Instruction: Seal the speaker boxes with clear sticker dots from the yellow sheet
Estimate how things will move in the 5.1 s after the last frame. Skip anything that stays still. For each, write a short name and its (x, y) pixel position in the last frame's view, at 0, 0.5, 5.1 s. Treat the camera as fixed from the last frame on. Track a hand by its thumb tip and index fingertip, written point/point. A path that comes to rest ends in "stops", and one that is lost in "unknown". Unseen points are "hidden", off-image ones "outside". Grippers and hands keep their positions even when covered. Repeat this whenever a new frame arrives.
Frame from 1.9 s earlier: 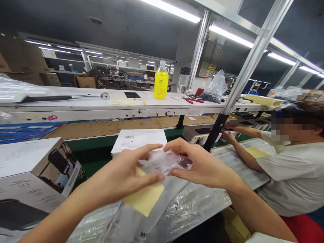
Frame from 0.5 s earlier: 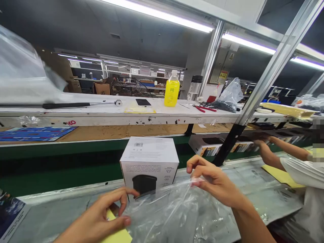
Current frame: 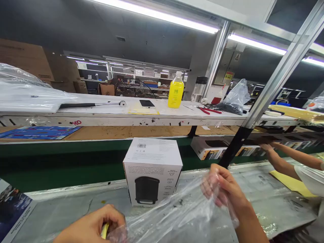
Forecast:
yellow sticker sheet: (105, 231) (79, 222) (149, 179)
clear plastic bag: (177, 217) (160, 206) hidden
left hand: outside/(122, 238) (104, 202)/(101, 207) (152, 165)/(152, 166)
right hand: (216, 174)/(213, 183) (192, 153)/(192, 162) (163, 157)/(167, 150)

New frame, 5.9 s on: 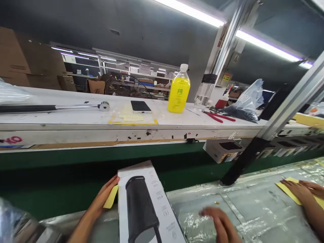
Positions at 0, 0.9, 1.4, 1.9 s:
yellow sticker sheet: (111, 196) outside outside outside
left hand: (119, 177)/(120, 175) (98, 217)/(108, 191) outside outside
right hand: (201, 205)/(198, 197) (169, 224)/(177, 195) outside outside

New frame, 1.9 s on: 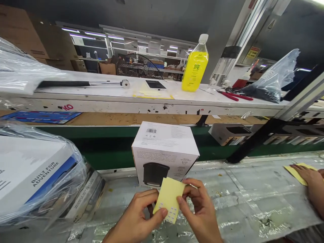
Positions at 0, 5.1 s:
right hand: (180, 193)/(184, 185) (159, 157)/(160, 144)

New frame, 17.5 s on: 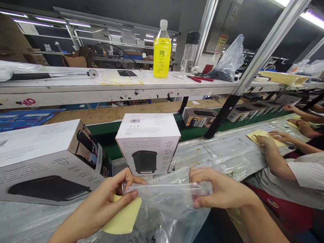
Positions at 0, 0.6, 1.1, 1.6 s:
yellow sticker sheet: (123, 215) (122, 215) (111, 203) (64, 227)
clear plastic bag: (170, 213) (164, 209) (162, 195) (157, 188)
left hand: (138, 188)/(126, 191) (141, 183)/(141, 175) (129, 176)/(125, 178) (71, 209)/(93, 190)
right hand: (197, 209)/(198, 196) (201, 171)/(213, 167) (202, 154)/(205, 161) (219, 153)/(216, 153)

